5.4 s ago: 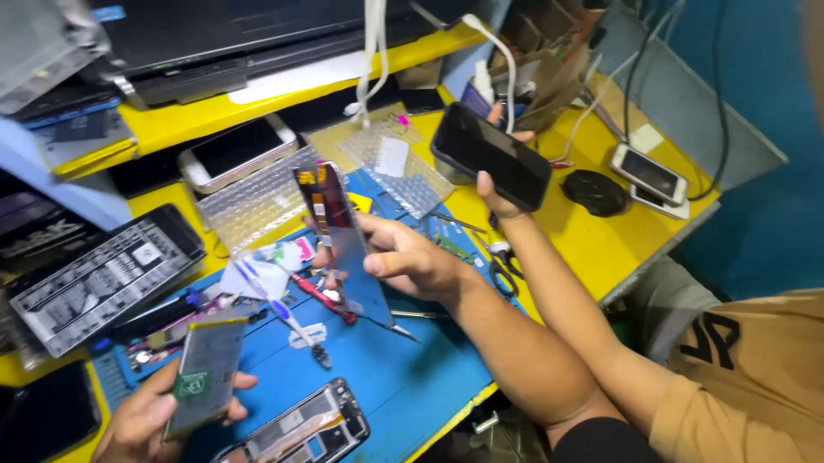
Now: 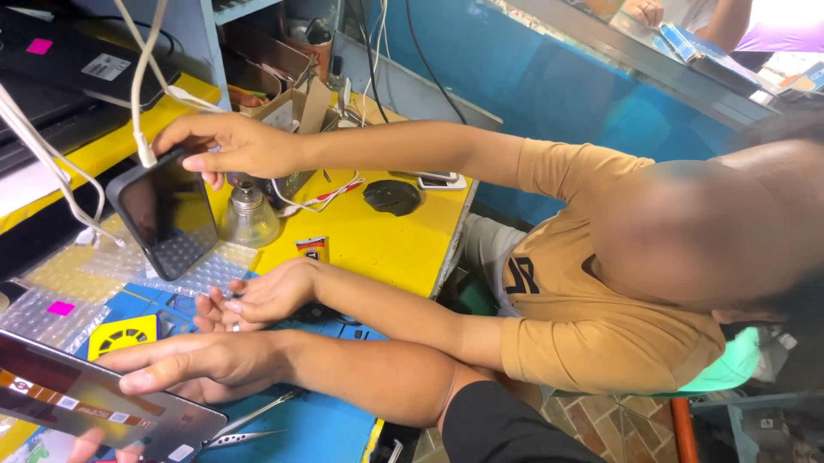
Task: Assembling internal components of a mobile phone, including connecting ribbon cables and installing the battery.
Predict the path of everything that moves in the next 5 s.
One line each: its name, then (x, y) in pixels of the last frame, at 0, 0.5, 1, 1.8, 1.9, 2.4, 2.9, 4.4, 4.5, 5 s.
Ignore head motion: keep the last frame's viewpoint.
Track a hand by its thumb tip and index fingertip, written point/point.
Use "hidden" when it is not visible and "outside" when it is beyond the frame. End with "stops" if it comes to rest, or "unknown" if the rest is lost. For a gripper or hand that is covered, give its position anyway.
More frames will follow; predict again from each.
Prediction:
phone display panel with orange ribbon cable: (103, 401) (100, 404) (104, 423) (143, 329) (146, 329) (138, 366) (127, 375) stops
right hand: (136, 384)/(101, 368) (123, 369)/(92, 396) (108, 405)/(83, 412) (154, 326)/(145, 287) (154, 327)/(144, 288) (138, 351)/(137, 310) (139, 437)/(104, 429) outside outside outside

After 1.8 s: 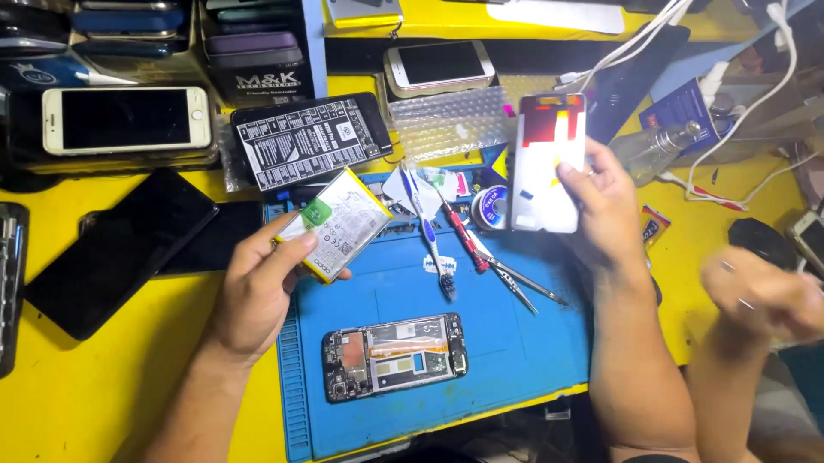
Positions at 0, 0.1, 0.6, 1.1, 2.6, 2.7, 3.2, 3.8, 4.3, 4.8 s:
silver phone battery with yellow edges: (335, 224) (338, 225) (371, 252) (405, 289) (424, 290) (421, 291) (417, 290) (465, 286) (407, 349) (404, 353)
phone display panel with orange ribbon cable: (548, 163) (549, 165) (507, 182) stops
left hand: (313, 234)/(341, 217) (318, 237)/(346, 219) (359, 262)/(375, 250) (393, 292)/(411, 292) (381, 283)/(378, 279) (378, 288)/(373, 288) (378, 289)/(372, 287) (349, 343)/(334, 348) (348, 340)/(344, 340) (353, 348)/(340, 348)
right hand: (559, 168)/(567, 137) (559, 169)/(563, 138) (521, 174)/(536, 147) (517, 224)/(526, 201) (429, 308)/(428, 275) (419, 318)/(425, 270) (422, 316)/(425, 274) (464, 325)/(480, 269) (412, 386)/(409, 337) (409, 390)/(404, 339)

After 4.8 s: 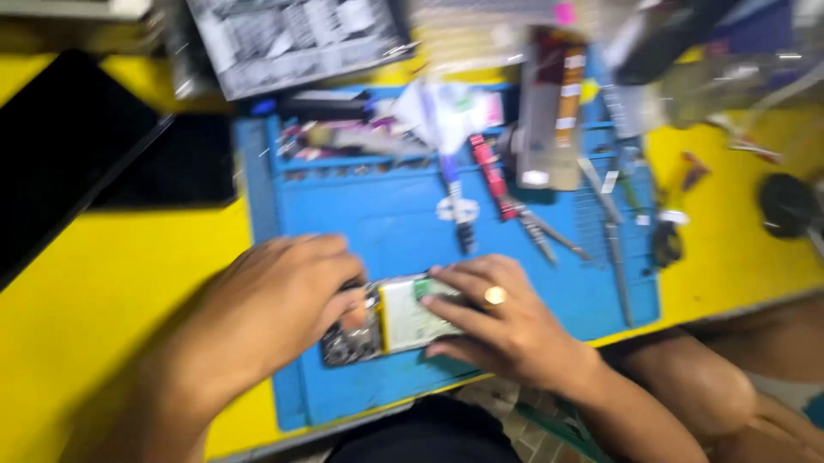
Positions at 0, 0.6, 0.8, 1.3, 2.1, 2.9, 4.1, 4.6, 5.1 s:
silver phone battery with yellow edges: (422, 313) (528, 280) (519, 299) (507, 282) (462, 244) (418, 273) (404, 272) stops
phone display panel with orange ribbon cable: (551, 109) (551, 109) (551, 109) (551, 109) (551, 109) (551, 109) (554, 115) (476, 222) (403, 215)
opened phone chassis: (397, 319) (404, 309) (406, 320) (400, 334) (400, 334) (394, 336) (387, 329) stops
left hand: (361, 306)/(345, 304) (379, 362)/(391, 280) (385, 371)/(395, 294) (413, 291)/(415, 274) (378, 301)/(364, 333) (351, 316)/(331, 312) (371, 286)/(352, 272) (429, 242)/(440, 225) (388, 217)/(414, 195)
right hand: (426, 353)/(424, 299) (593, 322)/(499, 235) (551, 325)/(504, 266) (559, 286)/(480, 266) (443, 285)/(449, 243) (412, 312)/(394, 275) (562, 159)/(593, 94) (512, 273)/(489, 193) (462, 190)/(392, 164)

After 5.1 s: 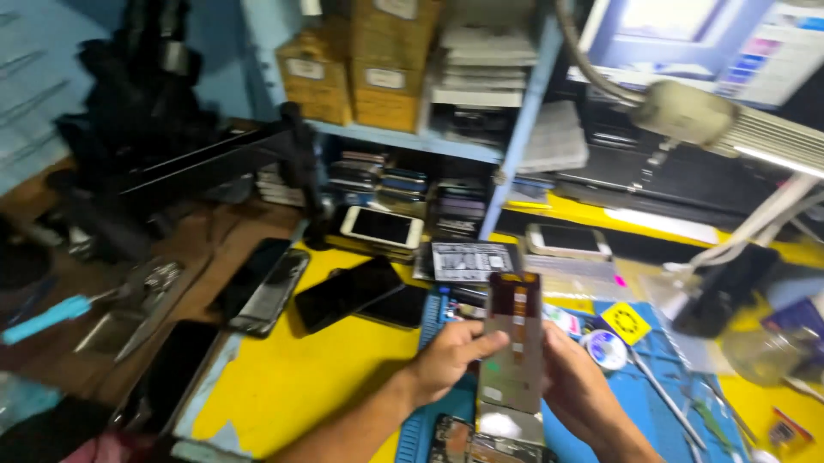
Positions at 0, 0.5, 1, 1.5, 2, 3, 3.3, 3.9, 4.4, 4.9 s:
phone display panel with orange ribbon cable: (512, 342) (531, 359) (570, 341) (547, 356) (572, 383) outside outside outside stops
left hand: (505, 337)/(520, 338) (514, 350)/(511, 374) (509, 345)/(527, 361) (478, 346)/(487, 344) (455, 340)/(464, 335) (464, 446)/(470, 444) (462, 441)/(471, 427) (447, 422)/(452, 405) (429, 403)/(432, 397) (429, 407)/(433, 399)
right hand: (545, 335)/(510, 323) (545, 368)/(515, 332) (543, 394)/(563, 333) (566, 379)/(591, 332) (597, 404)/(615, 355) outside/(584, 460) outside/(548, 456) (469, 455)/(463, 437) (475, 447)/(457, 441) (472, 446)/(456, 442)

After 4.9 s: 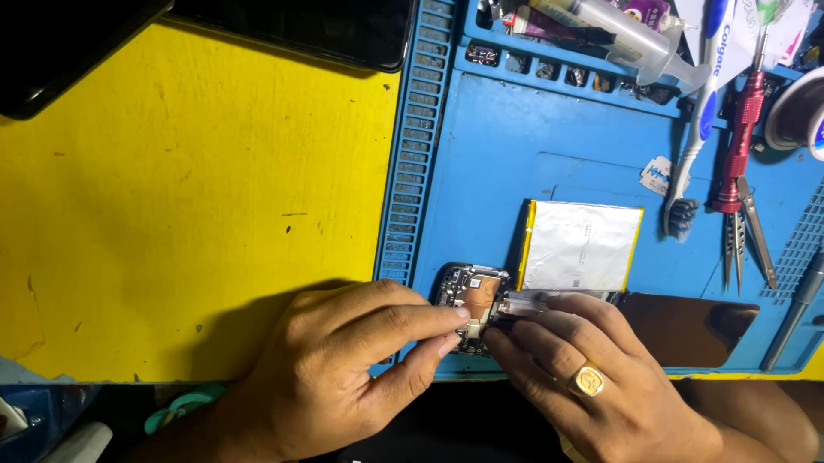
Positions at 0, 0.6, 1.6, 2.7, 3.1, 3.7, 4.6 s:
silver phone battery with yellow edges: (581, 247) (581, 247) (580, 250) (559, 257) (544, 248) (577, 227) (577, 227)
phone display panel with orange ribbon cable: (686, 332) (686, 332) (686, 332) (686, 332) (686, 332) (671, 332) (666, 315)
opened phone chassis: (525, 313) (525, 313) (545, 324) (543, 342) (541, 341) (552, 339) (559, 324)
left hand: (453, 332)/(462, 319) (454, 334)/(460, 326) (527, 328)/(518, 313) (514, 329)/(517, 307) (494, 376)/(512, 309) (484, 366)/(521, 324) (480, 352)/(515, 313)
right hand: (532, 373)/(491, 339) (514, 348)/(484, 332) (578, 304)/(575, 252) (613, 319)/(585, 271) (608, 318)/(585, 279) (669, 401)/(699, 333) (653, 372)/(669, 314)

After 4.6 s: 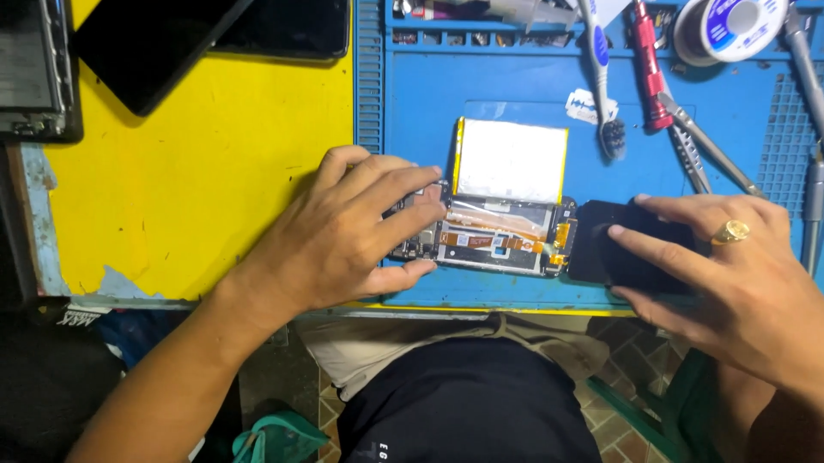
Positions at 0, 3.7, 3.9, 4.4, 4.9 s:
opened phone chassis: (487, 231) (464, 212) (462, 215) (473, 224) (461, 220)
perforated metal tweezers: (689, 161) (689, 161) (689, 161) (696, 134) (670, 246)
left hand: (429, 266)/(434, 213) (439, 232)/(423, 233) (448, 243)/(436, 225) (450, 253)/(445, 254) (428, 245)/(416, 242)
right hand: (627, 300)/(615, 231) (781, 232)/(772, 229) (804, 178)/(802, 182) (705, 183)/(709, 144) (652, 327)/(681, 251)

